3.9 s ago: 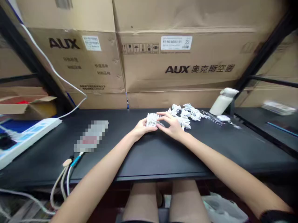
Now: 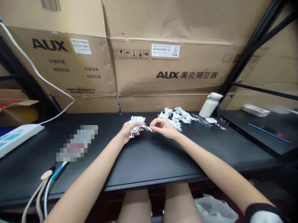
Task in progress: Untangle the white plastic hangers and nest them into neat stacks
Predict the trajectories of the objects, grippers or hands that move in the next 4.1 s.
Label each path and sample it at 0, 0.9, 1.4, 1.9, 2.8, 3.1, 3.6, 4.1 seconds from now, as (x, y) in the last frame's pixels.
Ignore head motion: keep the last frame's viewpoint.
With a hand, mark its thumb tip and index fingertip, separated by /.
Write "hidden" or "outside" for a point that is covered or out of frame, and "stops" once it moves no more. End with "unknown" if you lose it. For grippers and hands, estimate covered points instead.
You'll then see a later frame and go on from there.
bundle of white plastic hangers: (137, 124) (126, 120) (126, 121) (126, 120) (127, 117) stops
yellow rubber band: (147, 127) (154, 124) (150, 133) (149, 135) (150, 129) (148, 126) (143, 125) (135, 150)
left hand: (142, 123)/(143, 122) (131, 119)/(129, 119) (128, 117)/(126, 122) unknown
right hand: (150, 128)/(153, 129) (154, 122)/(158, 121) (149, 131)/(151, 130) (150, 133)/(151, 132) (150, 128)/(152, 128) (151, 128)/(152, 127) (152, 125)/(154, 123) (168, 118)/(169, 118)

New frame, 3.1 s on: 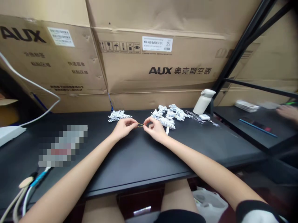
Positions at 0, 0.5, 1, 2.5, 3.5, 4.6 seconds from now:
bundle of white plastic hangers: (168, 124) (168, 124) (168, 124) (152, 119) (146, 124) (148, 130)
yellow rubber band: (141, 125) (136, 124) (126, 150) stops
left hand: (138, 124)/(138, 125) (135, 121)/(135, 121) (129, 142)/(131, 140) (151, 131)/(150, 121) (154, 133)/(152, 125) (146, 134)/(147, 127)
right hand: (144, 127)/(145, 125) (145, 124)/(146, 122) (161, 116)/(163, 116) (154, 121)/(152, 122) (153, 131)/(147, 129) (154, 131)/(159, 134)

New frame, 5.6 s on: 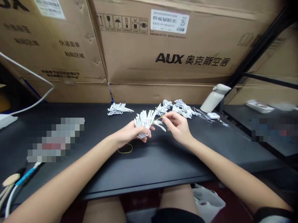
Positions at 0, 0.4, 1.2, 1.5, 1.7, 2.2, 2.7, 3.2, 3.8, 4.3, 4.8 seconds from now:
bundle of white plastic hangers: (146, 123) (147, 126) (134, 115) (123, 112) (124, 112) (126, 112) (134, 121) (130, 123) (140, 110) (135, 108) (138, 109)
yellow rubber band: (159, 118) (157, 126) (159, 122) (161, 119) (158, 125) (141, 148) (146, 146) stops
left hand: (150, 131)/(153, 129) (152, 134)/(153, 132) (138, 116)/(139, 120) (126, 108)/(129, 112) (127, 109)/(130, 112) (130, 110)/(135, 112) (143, 126)/(146, 121) (139, 119)/(141, 121) (134, 108)/(141, 115) (124, 109)/(126, 110) (125, 110)/(127, 111)
right hand: (164, 119)/(163, 121) (159, 125)/(158, 124) (162, 118)/(164, 120) (162, 122)/(163, 119) (158, 129)/(157, 120) (142, 156)/(135, 143) (138, 138)/(133, 105) (127, 136)/(125, 111) (136, 107)/(137, 104) (130, 112)/(134, 103) (152, 107)/(158, 100)

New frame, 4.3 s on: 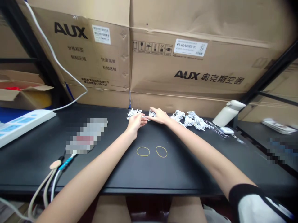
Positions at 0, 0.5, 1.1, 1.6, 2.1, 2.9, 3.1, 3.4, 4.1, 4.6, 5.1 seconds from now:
bundle of white plastic hangers: (176, 118) (176, 118) (176, 127) (180, 127) (170, 127) (165, 127) (165, 128) (165, 129) (157, 124) (153, 123) (161, 130)
yellow rubber band: hidden hidden hidden hidden hidden (167, 137) (167, 139) (175, 121) (168, 126) (168, 125) (170, 135)
left hand: (145, 115)/(145, 116) (145, 116)/(146, 117) (149, 117)/(150, 119) (173, 131)/(172, 126) (176, 139)/(172, 127) (167, 135)/(166, 133) (165, 136)/(163, 135) (164, 135)/(163, 133) (161, 126)/(163, 128) (158, 123)/(157, 124) (166, 136)/(164, 135)
right hand: (146, 118)/(149, 109) (168, 115)/(173, 109) (169, 131)/(174, 123) (170, 136)/(176, 119) (175, 135)/(172, 126) (171, 141)/(171, 143) (173, 142)/(172, 145) (180, 123)/(179, 125) (178, 130)/(174, 130) (175, 128)/(172, 129) (170, 132)/(168, 131)

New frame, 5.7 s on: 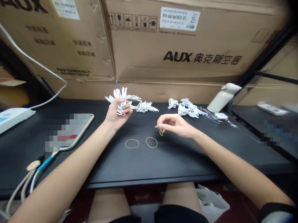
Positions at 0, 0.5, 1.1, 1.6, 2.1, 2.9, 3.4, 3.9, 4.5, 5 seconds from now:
bundle of white plastic hangers: (122, 101) (126, 106) (143, 119) (121, 110) (110, 117) (116, 118) stops
small bundle of white plastic hangers: (173, 103) (173, 103) (173, 103) (173, 103) (173, 103) (173, 103) (173, 103) (172, 103) (156, 108) (153, 110)
bundle of white plastic hangers: (183, 110) (183, 110) (183, 110) (183, 110) (183, 110) (183, 110) (183, 110) (183, 110) (183, 110) (170, 115)
yellow rubber band: (160, 130) (155, 142) (160, 144) stops
left hand: (126, 101)/(127, 102) (133, 105)/(133, 107) (151, 125)/(151, 123) (131, 105)/(134, 109) (116, 104)/(116, 110) (135, 108)/(136, 107) (125, 104)/(125, 103) (139, 112)/(140, 110) (137, 113)/(138, 113) (139, 115)/(140, 113)
right hand: (160, 126)/(160, 128) (155, 136)/(157, 138) (149, 131)/(151, 103) (120, 118)/(123, 104) unknown

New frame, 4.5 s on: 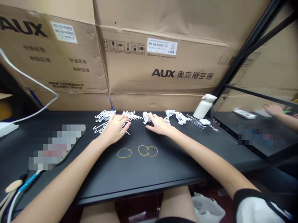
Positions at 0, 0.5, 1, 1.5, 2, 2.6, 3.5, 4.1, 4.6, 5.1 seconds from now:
bundle of white plastic hangers: (167, 121) (159, 124) (146, 133) (144, 123) (143, 128) (144, 132) (132, 127) (134, 130) (135, 134) (135, 135)
yellow rubber band: hidden hidden hidden hidden hidden (145, 139) (146, 129) (147, 133) (144, 139) (144, 142)
left hand: (130, 124)/(131, 123) (132, 125)/(133, 123) (151, 137)/(150, 130) (146, 130)/(143, 120) (148, 136)/(148, 127) (146, 139)/(148, 129) (140, 125)/(139, 126) (143, 129)/(142, 132) (143, 135)/(144, 134) (142, 135)/(144, 132)
right hand: (147, 126)/(147, 116) (159, 129)/(160, 121) (147, 138)/(146, 122) (148, 127)/(148, 131) (148, 133)/(147, 132) (147, 143)/(149, 146) (151, 128)/(156, 133) (148, 133)/(148, 132) (148, 138)/(144, 136) (146, 140)/(144, 138)

